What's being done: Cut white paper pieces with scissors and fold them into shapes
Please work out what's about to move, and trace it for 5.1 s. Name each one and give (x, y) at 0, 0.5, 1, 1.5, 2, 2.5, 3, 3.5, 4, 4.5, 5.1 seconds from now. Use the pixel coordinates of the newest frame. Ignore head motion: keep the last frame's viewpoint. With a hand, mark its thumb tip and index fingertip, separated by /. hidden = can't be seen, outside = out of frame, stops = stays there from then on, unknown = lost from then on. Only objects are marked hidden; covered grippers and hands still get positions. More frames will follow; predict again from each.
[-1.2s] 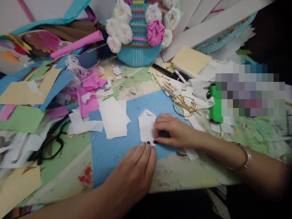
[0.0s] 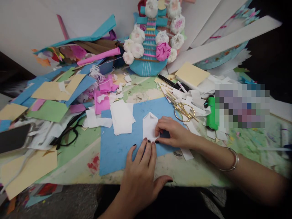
folded white paper piece: (150, 127) (150, 128) (150, 128) (150, 127) (150, 128) (151, 128) (151, 129) (155, 138) (155, 139) (156, 137) (153, 135)
left hand: (171, 175)/(156, 146) (167, 174)/(155, 146) (166, 172)/(155, 145) (161, 173)/(154, 144) (160, 183)/(151, 147) (161, 185)/(155, 147) (157, 176)/(156, 147) (143, 164)/(143, 152) (147, 155)/(151, 153) (148, 149)/(150, 151) (140, 143)/(143, 145)
right hand: (157, 139)/(158, 137) (159, 137)/(154, 140) (159, 140)/(150, 144) (158, 139)/(150, 142) (159, 138)/(150, 143) (160, 139)/(150, 142) (158, 138)/(148, 126) (171, 125)/(164, 127) (173, 127)/(167, 133) (169, 138)/(166, 133) (166, 132)/(163, 135)

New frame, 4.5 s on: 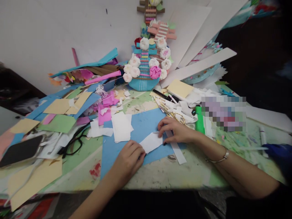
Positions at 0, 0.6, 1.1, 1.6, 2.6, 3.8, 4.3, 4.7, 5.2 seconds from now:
left hand: (144, 152)/(146, 155) (137, 148)/(139, 150) (140, 160)/(142, 153) (138, 161)/(143, 157) (137, 159)/(140, 157) (137, 157)/(138, 157) (137, 158)/(142, 153) (137, 160)/(141, 154) (136, 162)/(143, 155)
right hand: (163, 143)/(160, 139) (160, 137)/(157, 140) (159, 138)/(157, 140) (160, 140)/(160, 141) (160, 142)/(160, 143) (161, 140)/(160, 141) (162, 142)/(158, 146) (202, 101)/(220, 90) (164, 135)/(163, 135)

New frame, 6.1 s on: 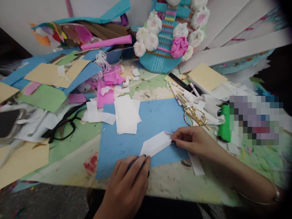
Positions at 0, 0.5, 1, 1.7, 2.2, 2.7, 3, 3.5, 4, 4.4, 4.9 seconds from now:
folded white paper piece: (156, 144) (156, 144) (156, 144) (156, 143) (157, 144) (157, 144) (157, 144) (163, 148) (146, 145) (146, 149) (148, 149)
left hand: (144, 171)/(151, 158) (144, 172)/(151, 158) (145, 175)/(153, 163) (156, 181)/(156, 168) (181, 203)/(163, 162) (190, 205)/(165, 152) (188, 203)/(162, 152) (179, 211)/(164, 157) (143, 164)/(150, 145) (128, 170)/(133, 170) (134, 164)/(139, 159)
right hand: (175, 142)/(172, 144) (176, 143)/(174, 145) (176, 143)/(175, 143) (181, 151)/(170, 146) (179, 162)/(161, 149) (187, 154)/(170, 142) (188, 152)/(171, 143) (189, 152)/(172, 149) (165, 141)/(158, 142) (164, 140)/(160, 143) (166, 136)/(164, 140)

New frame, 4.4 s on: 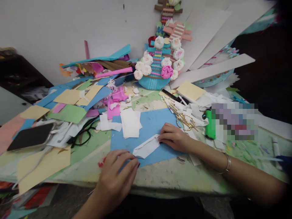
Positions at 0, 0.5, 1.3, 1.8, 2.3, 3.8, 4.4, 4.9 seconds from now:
left hand: (134, 162)/(138, 161) (138, 159)/(142, 154) (136, 160)/(142, 157) (143, 163)/(144, 156) (143, 161)/(144, 155) (139, 154)/(140, 157) (139, 153)/(139, 156) (139, 158)/(140, 157)
right hand: (160, 139)/(158, 143) (162, 137)/(161, 140) (165, 145)/(160, 146) (164, 145)/(161, 146) (165, 144)/(163, 145) (165, 145)/(165, 147) (166, 145)/(165, 145) (167, 145)/(161, 148)

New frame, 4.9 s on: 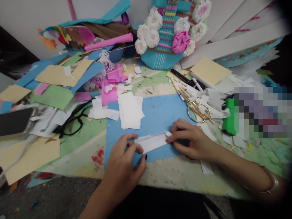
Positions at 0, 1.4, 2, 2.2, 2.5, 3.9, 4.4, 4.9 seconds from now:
left hand: (140, 153)/(141, 153) (139, 148)/(141, 150) (143, 169)/(150, 155) (147, 171)/(149, 153) (160, 173)/(156, 150) (157, 178)/(147, 152) (146, 176)/(142, 155) (135, 167)/(141, 155)
right hand: (175, 141)/(168, 144) (175, 141)/(168, 144) (176, 154)/(174, 151) (176, 156)/(165, 147) (171, 161)/(156, 148) (184, 149)/(172, 139) stops

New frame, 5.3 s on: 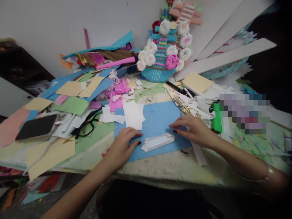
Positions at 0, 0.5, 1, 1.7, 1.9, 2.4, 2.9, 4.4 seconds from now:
folded white paper piece: (158, 142) (160, 132) (163, 115) (162, 116) stops
left hand: (138, 139)/(143, 136) (150, 128)/(156, 132) (155, 111)/(156, 114) (154, 110)/(152, 118) (154, 111)/(152, 119) (153, 111)/(153, 115) (152, 111)/(152, 112) (154, 117)/(153, 114)
right hand: (176, 130)/(169, 129) (171, 127)/(170, 127) (171, 114)/(171, 115) (170, 122)/(167, 117) (170, 117)/(168, 118) (170, 116)/(170, 120) (170, 121)/(168, 118) (173, 112)/(167, 114)

